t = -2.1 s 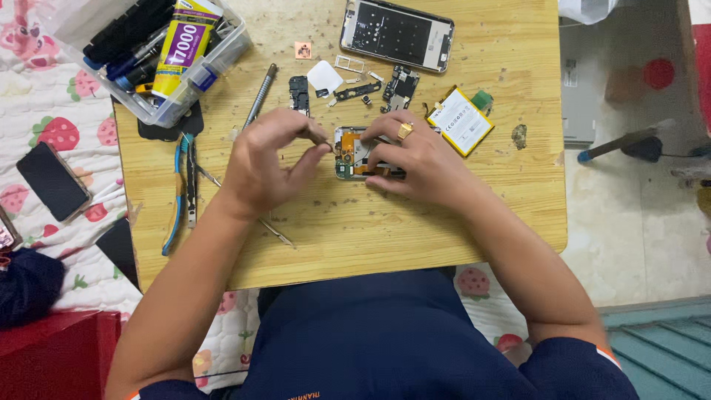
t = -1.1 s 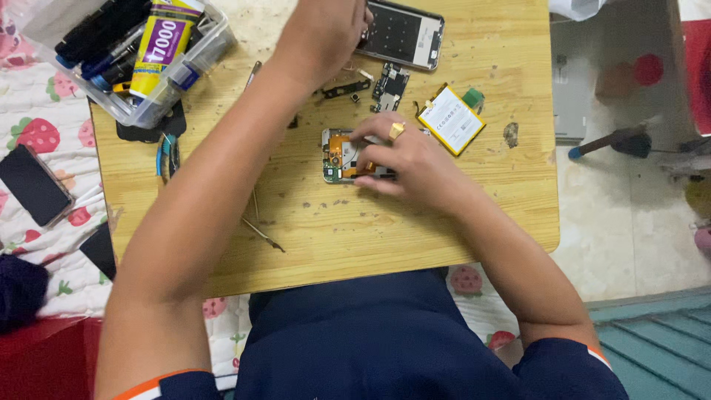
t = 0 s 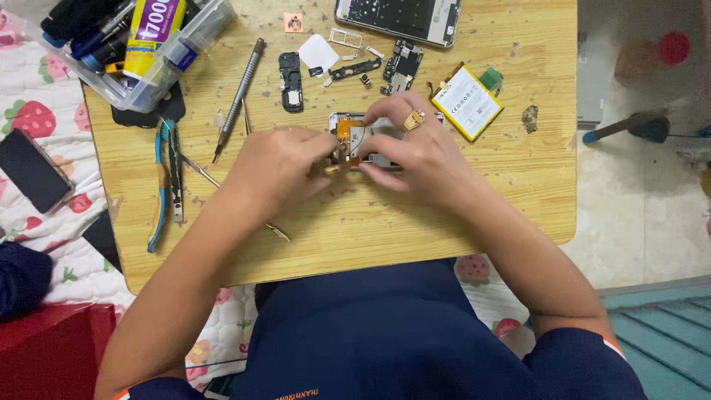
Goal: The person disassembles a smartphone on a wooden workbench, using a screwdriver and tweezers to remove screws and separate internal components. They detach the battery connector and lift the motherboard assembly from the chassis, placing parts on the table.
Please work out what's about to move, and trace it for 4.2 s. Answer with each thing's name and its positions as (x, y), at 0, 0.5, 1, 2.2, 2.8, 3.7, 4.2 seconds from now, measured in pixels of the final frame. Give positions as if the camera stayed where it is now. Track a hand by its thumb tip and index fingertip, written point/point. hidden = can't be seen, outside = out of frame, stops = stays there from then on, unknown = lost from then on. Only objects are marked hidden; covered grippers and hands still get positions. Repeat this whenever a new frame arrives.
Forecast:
bronze precision screwdriver: (334, 168) (336, 166) (339, 160) (340, 156) (305, 30) (309, 117) (321, 128)
left hand: (331, 177)/(328, 154) (336, 169)/(341, 154) (327, 163)/(331, 150) (372, 156)/(363, 152) (297, 42)/(282, 32) (323, 121)/(318, 120) (333, 135)/(327, 129)
right hand: (359, 160)/(364, 152) (369, 159)/(371, 146) (359, 157)/(363, 150) (359, 158)/(372, 152) (383, 141)/(389, 146) (388, 135)/(385, 140) (366, 154)/(378, 123)

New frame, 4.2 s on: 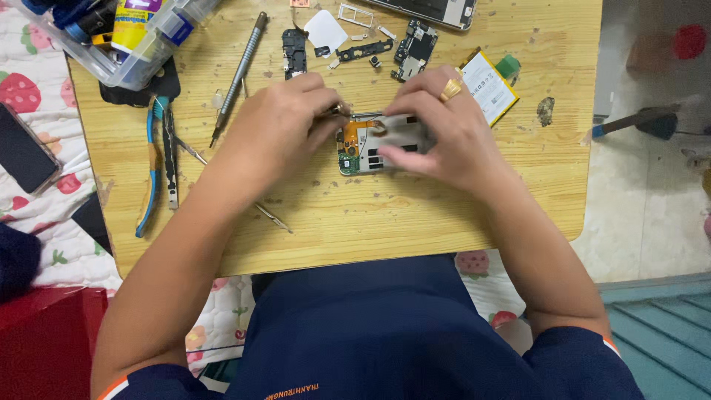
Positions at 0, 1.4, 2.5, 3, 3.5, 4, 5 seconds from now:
bronze precision screwdriver: (328, 113) (332, 137) (308, 82) (320, 115) (324, 109) (327, 112) (321, 116)
phone chassis with orange flex cable: (387, 142) (382, 125) (382, 121) (378, 114) (387, 112) (391, 116) (386, 119)
left hand: (340, 121)/(334, 115) (343, 153)/(322, 150) (318, 90)/(319, 82) (333, 136)/(324, 116) (342, 117)/(338, 104) (344, 116)/(342, 114) (334, 124)/(329, 117)
right hand: (375, 144)/(390, 111) (423, 106)/(410, 102) (375, 186)/(372, 177) (358, 177)/(357, 160) (352, 169)/(345, 152) (357, 177)/(347, 157) (370, 161)/(367, 150)

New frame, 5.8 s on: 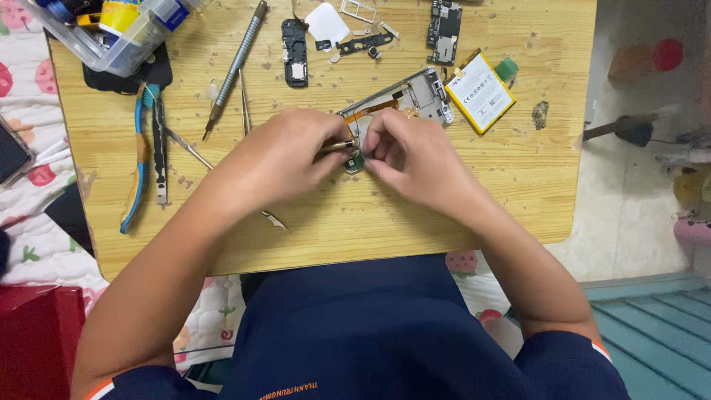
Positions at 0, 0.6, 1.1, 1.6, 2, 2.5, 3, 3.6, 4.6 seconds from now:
bronze precision screwdriver: (334, 147) (333, 148) (326, 147) (336, 146) (337, 146) (331, 147) (331, 146) (329, 151) (307, 112)
phone chassis with orange flex cable: (392, 116) (393, 116) (391, 115) (388, 120) (395, 120) (394, 121) (395, 121) (392, 125) (390, 130)
small green circuit board: (354, 162) (354, 162) (354, 162) (354, 162) (354, 162) (354, 162) (356, 166) (353, 168) (402, 114)
thin black antenna wire: (359, 136) (359, 136) (368, 131) (373, 130) (363, 133) (363, 133) (363, 133) (357, 137) hidden
left hand: (338, 158)/(338, 151) (333, 164)/(336, 149) (335, 164)/(333, 145) (338, 166)/(335, 154) (341, 160)/(337, 150) (335, 164)/(333, 152) (341, 166)/(342, 158) (336, 163)/(336, 155) (327, 112)/(323, 116)
right hand: (371, 165)/(371, 148) (369, 159)/(375, 144) (363, 152)/(394, 131) (371, 141)/(407, 121) (378, 152)/(387, 142) (368, 154)/(366, 143) (366, 162)/(370, 154) (360, 167)/(367, 164) (409, 113)/(415, 127)

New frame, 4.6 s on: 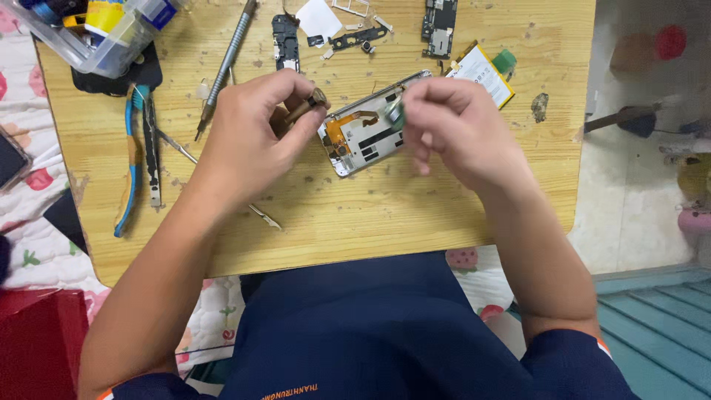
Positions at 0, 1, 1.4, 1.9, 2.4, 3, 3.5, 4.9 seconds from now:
bronze precision screwdriver: (298, 111) (370, 78) (337, 82) (347, 112) (346, 94) (352, 98) (353, 99) (346, 92)
small green circuit board: (394, 111) (432, 67) (392, 95) (383, 107) (383, 96) (382, 100) (387, 95) (389, 91)
thin black antenna wire: hidden (411, 60) (392, 58) (377, 71) (383, 64) (373, 68) (383, 64) (386, 59)
left hand: (319, 111)/(314, 116) (374, 94)/(358, 90) (359, 80)/(365, 77) (357, 108)/(367, 93) (370, 93)/(362, 86) (363, 98)/(359, 90) (376, 94)/(372, 86) (374, 89)/(368, 89)
right hand: (403, 110)/(409, 124) (446, 67)/(445, 78) (402, 92)/(404, 104) (391, 104)/(396, 117) (384, 103)/(390, 105) (386, 101)/(390, 105) (388, 95)/(397, 102) (390, 95)/(397, 94)

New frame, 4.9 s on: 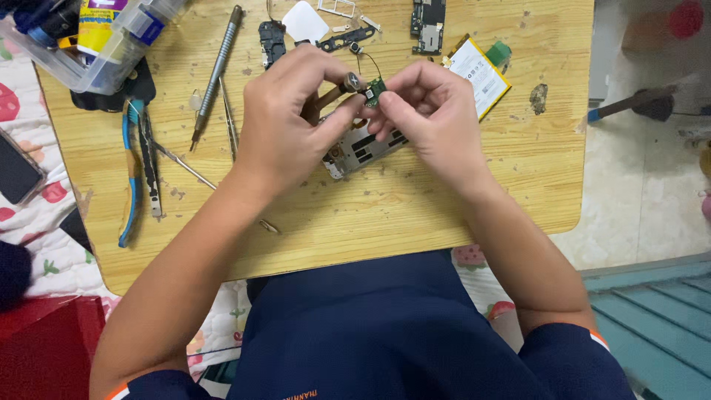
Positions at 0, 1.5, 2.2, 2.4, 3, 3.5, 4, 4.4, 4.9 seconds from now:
bronze precision screwdriver: (330, 97) (340, 103) (335, 94) (334, 95) (341, 104) (335, 98) (331, 96) (350, 100) (339, 94)
small green circuit board: (374, 92) (368, 100) (373, 94) (369, 96) (370, 100) (366, 105) (367, 103) (369, 108) (373, 102)
thin black antenna wire: (370, 60) (364, 67) (366, 65) (367, 65) (365, 67) (359, 69) (357, 67) (357, 69) hidden
left hand: (359, 91)/(351, 92) (351, 103)/(348, 91) (362, 96)/(347, 98) (354, 94)/(344, 93) (353, 104)/(342, 99) (352, 99)/(341, 103) (354, 95)/(347, 95) (348, 103)/(349, 97) (354, 91)/(345, 86)
right hand: (377, 96)/(385, 95) (375, 110)/(377, 109) (373, 102)/(380, 104) (373, 105)/(379, 103) (374, 105)/(381, 109) (374, 99)/(382, 117) (376, 96)/(382, 118) (375, 106)/(385, 119) (380, 97)/(390, 110)

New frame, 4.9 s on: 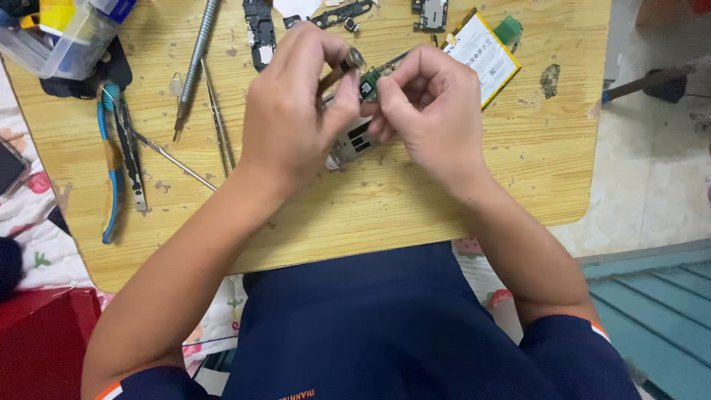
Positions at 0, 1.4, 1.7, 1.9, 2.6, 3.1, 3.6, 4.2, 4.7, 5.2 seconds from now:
bronze precision screwdriver: (332, 77) hidden (213, 73) (213, 47) (249, 56) (241, 31) (287, 97) (289, 97) (290, 94) (158, 34)
phone chassis with orange flex cable: (366, 122) (366, 122) (366, 122) (360, 112) (366, 107) (366, 114) stops
small green circuit board: (370, 86) (386, 8) stops
left hand: (349, 73)/(339, 68) outside/(227, 4) outside outside/(223, 14) outside/(246, 7) (267, 25)/(263, 47) (302, 101)/(263, 121) (299, 106)/(271, 125) (295, 106)/(278, 122) (163, 52)/(145, 35)
right hand: (378, 80)/(390, 95) (366, 84)/(358, 59) (339, 171)/(328, 98) (339, 164)/(342, 114) (331, 151)/(336, 142) (350, 108)/(364, 79) (347, 96)/(358, 103) (340, 99)/(346, 112) (339, 112)/(340, 128) (342, 104)/(348, 116)

